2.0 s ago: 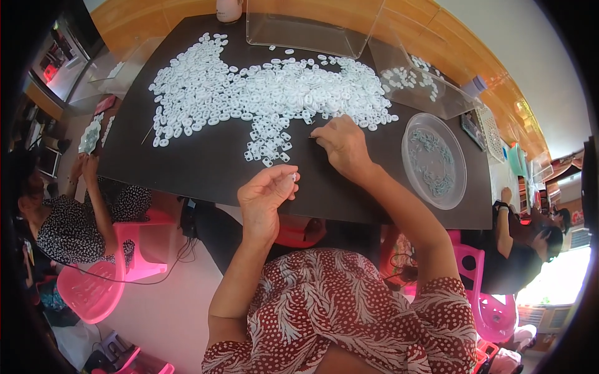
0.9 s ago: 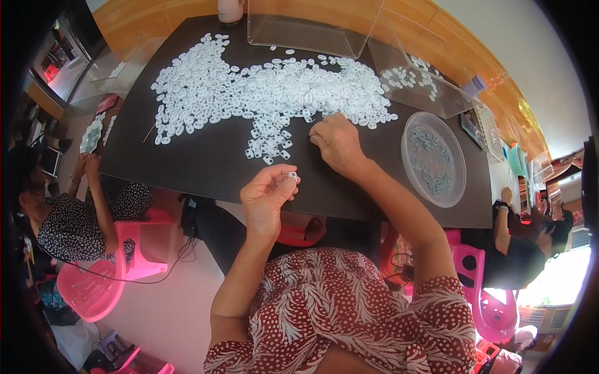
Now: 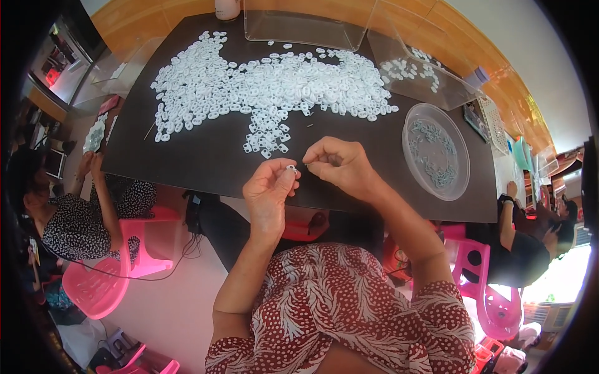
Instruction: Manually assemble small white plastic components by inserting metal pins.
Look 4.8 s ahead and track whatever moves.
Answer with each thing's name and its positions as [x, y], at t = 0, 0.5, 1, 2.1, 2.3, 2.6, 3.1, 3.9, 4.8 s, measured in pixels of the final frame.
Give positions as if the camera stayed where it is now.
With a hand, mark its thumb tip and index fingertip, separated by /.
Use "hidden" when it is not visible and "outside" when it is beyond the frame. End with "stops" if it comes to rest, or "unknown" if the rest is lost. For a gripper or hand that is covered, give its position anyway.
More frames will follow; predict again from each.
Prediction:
small metal pin: [303, 165] [301, 172] [296, 172] [292, 173] [294, 171] [303, 169] stops
white oval plastic shell: hidden hidden hidden hidden hidden hidden [339, 113] [339, 115] [312, 159]
right hand: [313, 165]/[312, 160] [305, 171]/[303, 169] [300, 173]/[301, 168] [300, 173]/[303, 175] [300, 172]/[304, 175] [327, 142]/[327, 139] [344, 112]/[342, 107] [343, 117]/[345, 113] [318, 156]/[313, 152]

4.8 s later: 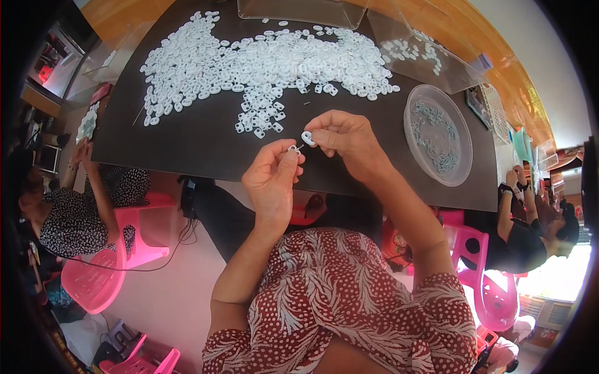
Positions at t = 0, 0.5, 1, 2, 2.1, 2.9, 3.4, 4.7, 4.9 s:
small white plastic insert: [293, 149] [290, 150] [290, 152] [297, 155] [297, 156] [299, 157] [297, 164] [294, 171] [293, 170]
white oval plastic shell: [308, 138] [302, 141] [302, 143] [300, 149] [299, 149] [300, 151] [297, 158] [294, 166] [293, 165]
left hand: [293, 152]/[294, 141] [290, 153]/[290, 143] [289, 154]/[289, 145] [295, 156]/[292, 139] [295, 155]/[292, 139] [289, 154]/[292, 143] [290, 161]/[290, 147] [282, 168]/[286, 156] [282, 169]/[285, 154]
right hand: [314, 136]/[309, 131] [309, 140]/[305, 133] [308, 142]/[305, 136] [307, 150]/[304, 145] [307, 151]/[304, 145] [307, 164]/[304, 145] [305, 167]/[304, 148] [297, 176]/[299, 155] [296, 177]/[298, 156]

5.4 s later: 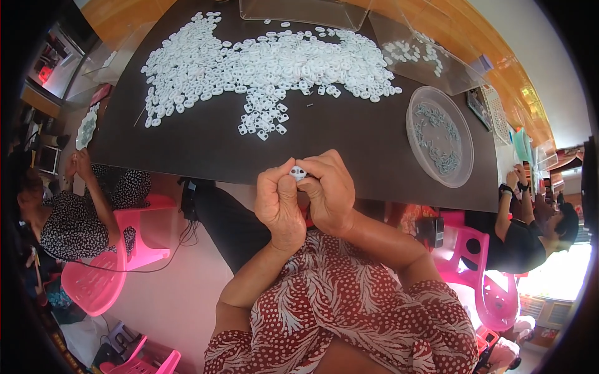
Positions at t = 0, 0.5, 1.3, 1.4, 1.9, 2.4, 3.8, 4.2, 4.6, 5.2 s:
white oval plastic shell: [298, 172] [302, 170] [430, 27] [413, 75] stops
small metal pin: [310, 105] [310, 105] [310, 105] [310, 105] [310, 105] [310, 105] [310, 105] [309, 106] [308, 122] [307, 156]
left hand: [287, 177]/[290, 165] [293, 172]/[297, 158] [277, 130]/[281, 120] [278, 130]/[282, 120] [304, 140]/[306, 131] [310, 141]/[310, 133] [304, 151]/[303, 147] [301, 150]/[302, 149] [299, 151]/[300, 149] [301, 155]/[303, 154]
right hand: [300, 176]/[303, 162] [306, 174]/[309, 161] [431, 25]/[432, 24] [430, 27]/[429, 24] [338, 99]/[341, 94] [334, 105]/[340, 105] [317, 144]/[317, 137] [313, 106]/[314, 103] [314, 114]/[317, 113] [315, 154]/[315, 148]

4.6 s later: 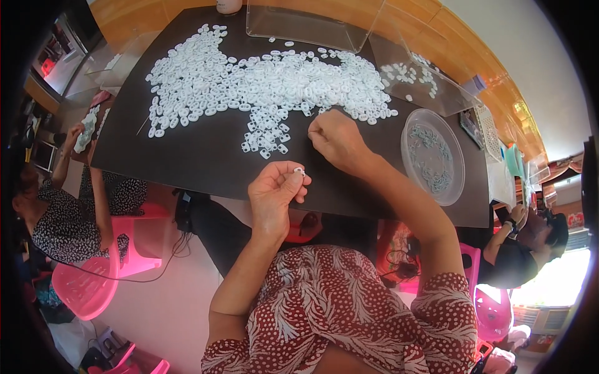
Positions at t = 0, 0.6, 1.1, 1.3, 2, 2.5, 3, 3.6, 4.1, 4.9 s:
small white plastic insert: [299, 171] [301, 175] [302, 180] [296, 175] [296, 177] [293, 174] [297, 173] [295, 174] [293, 178] [290, 179]
small metal pin: [309, 143] [308, 176] [306, 179] [301, 176] [301, 178] [297, 174] [304, 173] [301, 171] [298, 174] [294, 176]
white oval plastic shell: [339, 121] [339, 121] [339, 121] [339, 121] [339, 121] [339, 121] [339, 121] [317, 158] [303, 168] [298, 170]
left hand: [299, 171]/[301, 169] [302, 175]/[303, 173] [303, 180]/[303, 178] [298, 177]/[299, 175] [297, 179]/[298, 174] [294, 177]/[296, 169] [297, 176]/[298, 164] [296, 176]/[296, 166] [293, 179]/[294, 168] [292, 180]/[292, 170]
right hand: [314, 134]/[317, 133] [315, 174]/[315, 168] [309, 177]/[311, 173] [306, 176]/[307, 172] [306, 177]/[308, 175] [308, 173]/[309, 173] [348, 118]/[340, 114] [323, 156]/[320, 150] [310, 165]/[307, 161] [305, 168]/[302, 165]

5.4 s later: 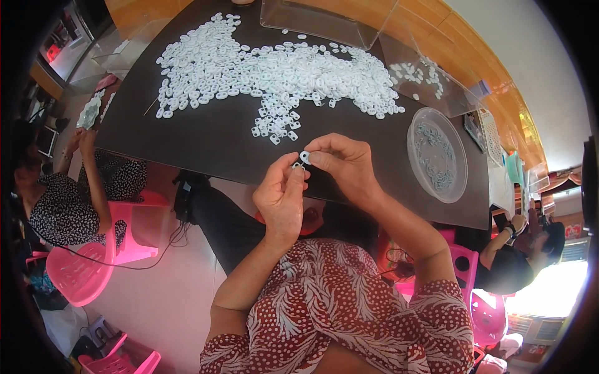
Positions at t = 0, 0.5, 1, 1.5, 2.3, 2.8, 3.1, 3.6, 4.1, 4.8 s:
small white plastic insert: [298, 165] [299, 165] [303, 166] [303, 168] [305, 172] [303, 176] [303, 179] [300, 181] stops
white oval plastic shell: [305, 157] [302, 161] [302, 161] [303, 162] [306, 166] [304, 171] [304, 174] [301, 176] stops
left hand: [300, 169]/[298, 154] [300, 167]/[297, 152] [299, 165]/[299, 153] [296, 160]/[298, 150] [297, 169]/[300, 157] [295, 175]/[297, 163] [294, 176]/[297, 168] [288, 180]/[294, 171] stops
right hand: [314, 155]/[309, 151] [311, 159]/[306, 156] [312, 161]/[306, 159] [307, 175]/[304, 158] [308, 180]/[308, 162] [308, 182]/[308, 164] [308, 183]/[309, 166] [304, 184]/[307, 167] stops

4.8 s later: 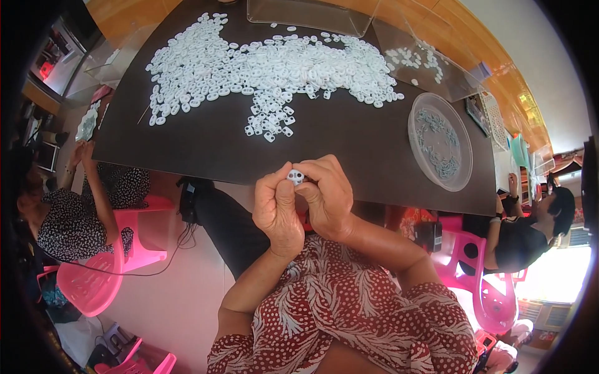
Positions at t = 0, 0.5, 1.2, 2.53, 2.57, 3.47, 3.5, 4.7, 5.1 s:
white oval plastic shell: [296, 176] [294, 178] [350, 125] hidden hidden hidden hidden hidden hidden
small metal pin: hidden hidden hidden hidden hidden [310, 127] [309, 130] [301, 159] [296, 158]
left hand: [284, 183]/[286, 169] [284, 182]/[286, 172] [277, 157]/[281, 143] [299, 147]/[299, 144] [299, 149]/[300, 145] [283, 150]/[284, 151] [284, 150]/[285, 151] [296, 159]/[297, 157] [291, 158]/[293, 157]
right hand: [298, 182]/[301, 165] [297, 181]/[299, 168] [353, 130]/[357, 124] [330, 100]/[327, 94] [327, 100]/[325, 95] [316, 129]/[320, 124] [315, 133]/[319, 128] [306, 158]/[305, 153] [302, 157]/[300, 153]

